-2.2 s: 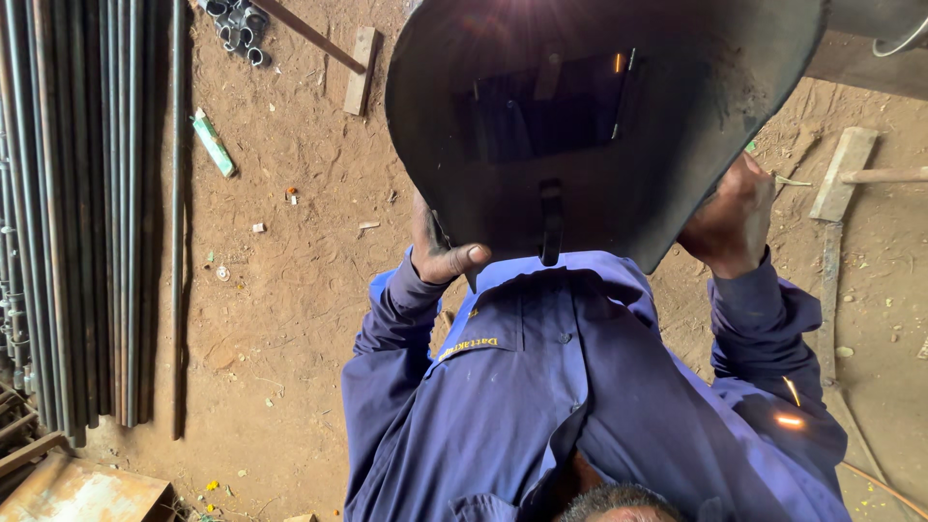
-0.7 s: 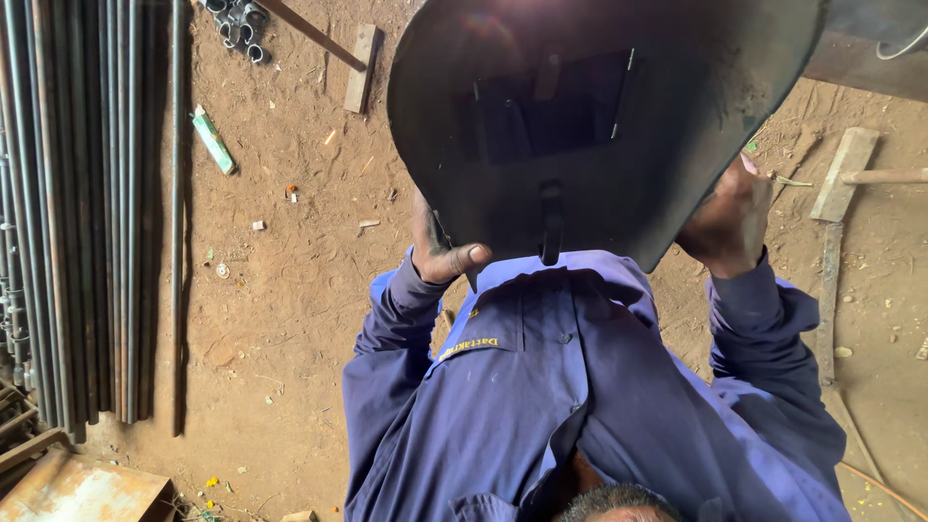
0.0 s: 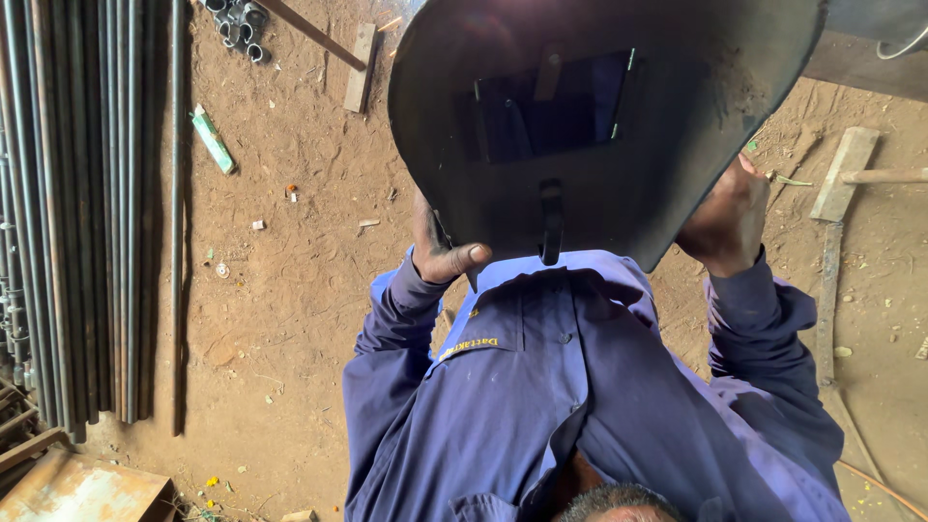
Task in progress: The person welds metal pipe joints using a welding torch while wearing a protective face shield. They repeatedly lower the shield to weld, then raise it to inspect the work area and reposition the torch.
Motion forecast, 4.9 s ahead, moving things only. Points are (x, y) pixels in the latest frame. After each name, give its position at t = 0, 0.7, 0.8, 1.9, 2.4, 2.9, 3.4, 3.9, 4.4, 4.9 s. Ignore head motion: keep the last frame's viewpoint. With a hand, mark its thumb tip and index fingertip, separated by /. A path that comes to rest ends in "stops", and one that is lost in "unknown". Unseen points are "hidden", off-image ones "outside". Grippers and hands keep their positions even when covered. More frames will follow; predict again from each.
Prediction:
dark welding face shield: (580, 116) (581, 116) (581, 116) (573, 119) (576, 122) (756, 306) (649, 349) (552, 396) (503, 389) (519, 392)
red and black welding torch with electrode: hidden hidden hidden hidden hidden (858, 147) (728, 129) (663, 206) (617, 226) (614, 221)
long steel pipe with cup fittings: hidden hidden hidden hidden hidden outside outside (527, 14) (502, 12) (492, 4)
left hand: (483, 253)/(465, 168) (484, 254)/(465, 169) (484, 254)/(464, 169) (476, 259)/(479, 207) (484, 253)/(489, 208) (593, 292)/(650, 204) (495, 164)/(503, 97) (383, 10)/outside outside outside
right hand: (652, 178)/(679, 158) (647, 179)/(677, 160) (648, 179)/(677, 159) (649, 185)/(673, 163) (658, 171)/(692, 141) (813, 167)/(850, 138) (642, 190)/(752, 142) (583, 236)/(682, 207) (542, 245)/(634, 224) (544, 247)/(638, 219)

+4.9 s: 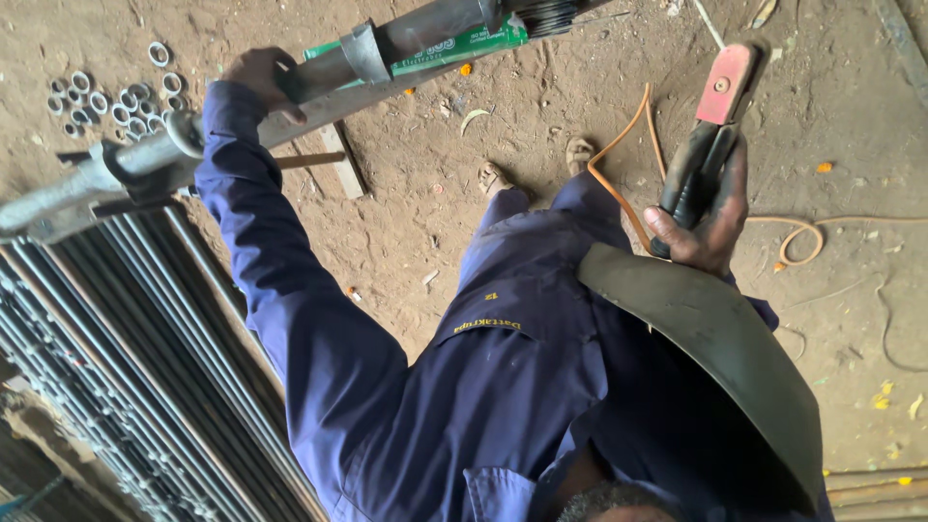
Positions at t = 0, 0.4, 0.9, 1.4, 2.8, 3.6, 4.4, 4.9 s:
dark welding face shield: (721, 351) (788, 290) (814, 276) (800, 252) (819, 240) (744, 158) (691, 168) (718, 123)
red and black welding torch with electrode: (706, 148) (708, 93) (769, 86) (765, 87) (722, 3) outside outside outside
long steel pipe with cup fittings: (431, 26) (414, 15) (425, 6) outside (432, 32) (453, 34) (471, 29) (453, 44)
left hand: (305, 120)/(295, 62) (325, 108)/(277, 47) (301, 60)/(285, 11) (298, 23)/(296, 14) (314, 83)/(284, 20) (324, 84)/(307, 44) (333, 87)/(315, 44) (326, 96)/(326, 58)
right hand: (652, 212)/(727, 132) (672, 168)/(723, 70) (719, 157)/(776, 66) (722, 163)/(818, 60) (680, 104)/outside (586, 39)/outside (556, 43)/outside (575, 8)/outside

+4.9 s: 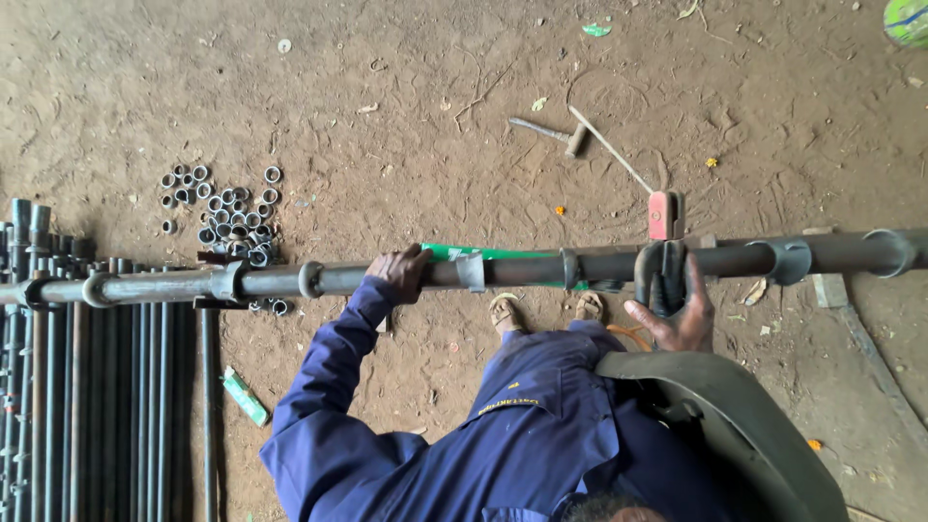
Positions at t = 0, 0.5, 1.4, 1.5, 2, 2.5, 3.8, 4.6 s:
dark welding face shield: (729, 423) (764, 375) (771, 342) (769, 343) (771, 349) (765, 347) (764, 345) (766, 392)
red and black welding torch with electrode: (664, 258) (656, 228) (649, 214) (647, 214) (645, 214) (645, 215) (643, 214) (657, 234)
long steel pipe with cup fittings: (522, 270) (506, 278) (500, 283) (501, 284) (503, 285) (501, 285) (501, 283) (510, 271)
left hand: (418, 279)/(430, 255) (410, 287)/(417, 262) (405, 292)/(415, 260) (408, 287)/(415, 260) stops
right hand: (630, 301)/(679, 250) (634, 278)/(667, 221) (634, 267)/(663, 200) (633, 266)/(662, 202) (632, 267)/(665, 204) (630, 265)/(665, 204) (629, 266)/(663, 204) (633, 284)/(675, 223)

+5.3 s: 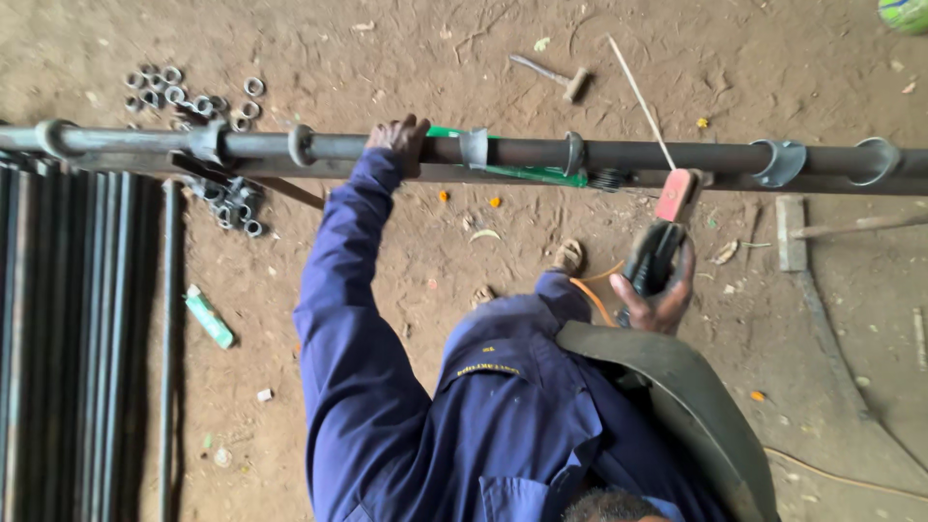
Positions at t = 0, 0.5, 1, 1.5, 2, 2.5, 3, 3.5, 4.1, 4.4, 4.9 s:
dark welding face shield: (682, 403) (689, 430) (706, 396) (756, 403) (739, 363) (663, 330) (661, 338) (666, 333) (738, 345) (757, 348) (744, 374)
red and black welding torch with electrode: (660, 241) (657, 257) (685, 241) (738, 243) (710, 208) (653, 188) (662, 189) (666, 180) (711, 170) (717, 173) (720, 199)
long steel pipe with cup fittings: (526, 152) (525, 147) (526, 152) (526, 152) (508, 153) (523, 163) (531, 162) (529, 161) (514, 160) stops
left hand: (418, 157)/(425, 129) (412, 168)/(425, 117) (485, 50)/outside outside (401, 119)/(390, 89) (418, 136)/(412, 107) (425, 135)/(417, 105) (423, 135)/(415, 107) (408, 131)/(406, 112) (413, 131)/(406, 111) (415, 168)/(416, 133)
right hand: (615, 281)/(678, 235) (614, 302)/(673, 253) (639, 285)/(694, 236) (689, 284)/(748, 234) (670, 251)/(726, 204) (610, 228)/(672, 186) (615, 231)/(683, 189) (618, 219)/(686, 173) (664, 218)/(726, 163) (673, 223)/(738, 165) (677, 245)/(737, 195)

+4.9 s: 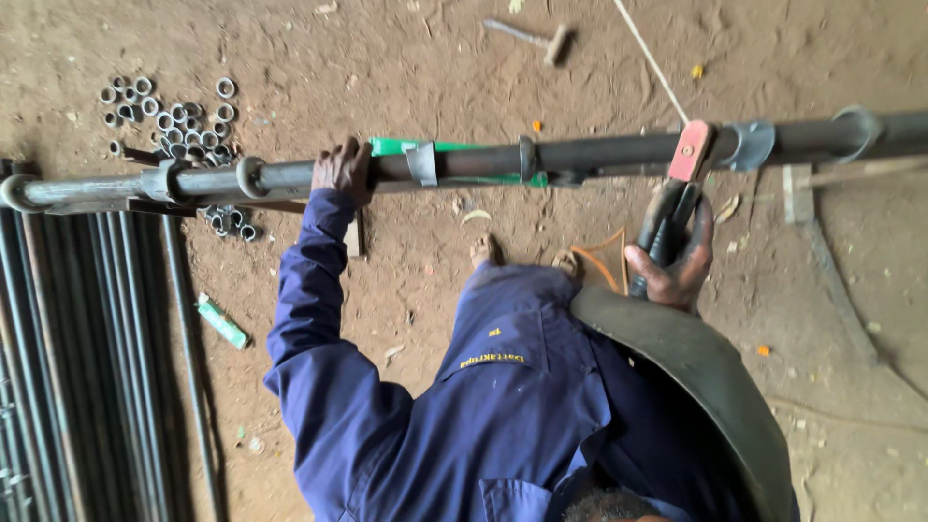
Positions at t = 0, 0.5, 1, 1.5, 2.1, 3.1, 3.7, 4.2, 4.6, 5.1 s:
dark welding face shield: (699, 381) (679, 420) (661, 431) (665, 423) (689, 380) (653, 322) (641, 432) (634, 438) (675, 418) (775, 402)
red and black welding torch with electrode: (673, 200) (667, 221) (662, 230) (664, 226) (652, 206) (606, 185) (657, 255) (657, 255) (672, 233) (714, 234)
long steel pipe with cup fittings: (477, 162) (478, 165) (471, 166) (466, 167) (475, 159) (487, 158) (474, 166) (467, 165) (462, 166) (459, 169)
left hand: (374, 181)/(369, 146) (367, 171)/(367, 165) (367, 165)/(365, 164) (356, 176)/(364, 149) (360, 177)/(363, 137) (371, 157)/(376, 125) (351, 174)/(362, 155) (347, 173)/(359, 153) (351, 176)/(357, 157) (345, 171)/(350, 162)
right hand: (632, 251)/(692, 193) (622, 274)/(689, 218) (613, 279)/(686, 232) (617, 278)/(689, 231) (616, 254)/(674, 194) (581, 238)/(634, 177) (601, 295)/(673, 256) (604, 296)/(680, 261) (623, 285)/(691, 238) (678, 289)/(738, 227)

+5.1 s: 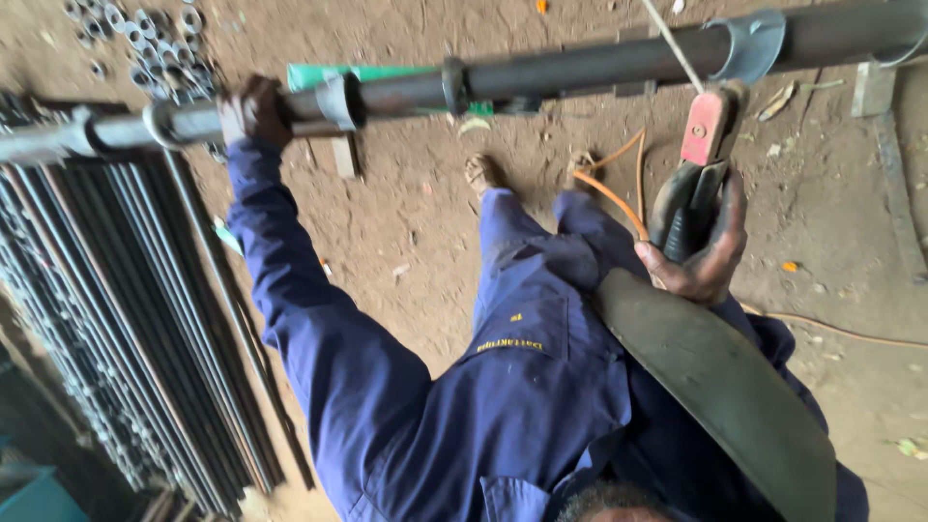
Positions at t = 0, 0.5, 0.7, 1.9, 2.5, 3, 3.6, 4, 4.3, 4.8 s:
dark welding face shield: (729, 384) (668, 411) (632, 415) (722, 339) (660, 266) (626, 280) (591, 281) (616, 253) (624, 252) (604, 262)
red and black welding torch with electrode: (696, 178) (643, 207) (606, 225) (619, 93) (565, 3) (583, 17) outside outside outside outside
long steel pipe with cup fittings: (402, 94) (401, 94) (401, 94) (401, 94) (401, 94) (401, 94) (445, 76) stops
left hand: (279, 103)/(281, 91) (376, 172)/(359, 124) (444, 231)/(443, 191) (591, 318)/(630, 239) (578, 235)/(611, 176) (403, 158)/(395, 106) (292, 47)/(267, 12) (296, 51)/(270, 20) (296, 52)/(269, 24) (299, 54)/(277, 29)
right hand: (644, 245)/(728, 169) (597, 268)/(673, 201) (564, 282)/(632, 219) (585, 184)/(643, 81) (525, 76)/outside (535, 74)/outside (540, 41)/outside (541, 22)/outside (524, 30)/outside (525, 33)/outside

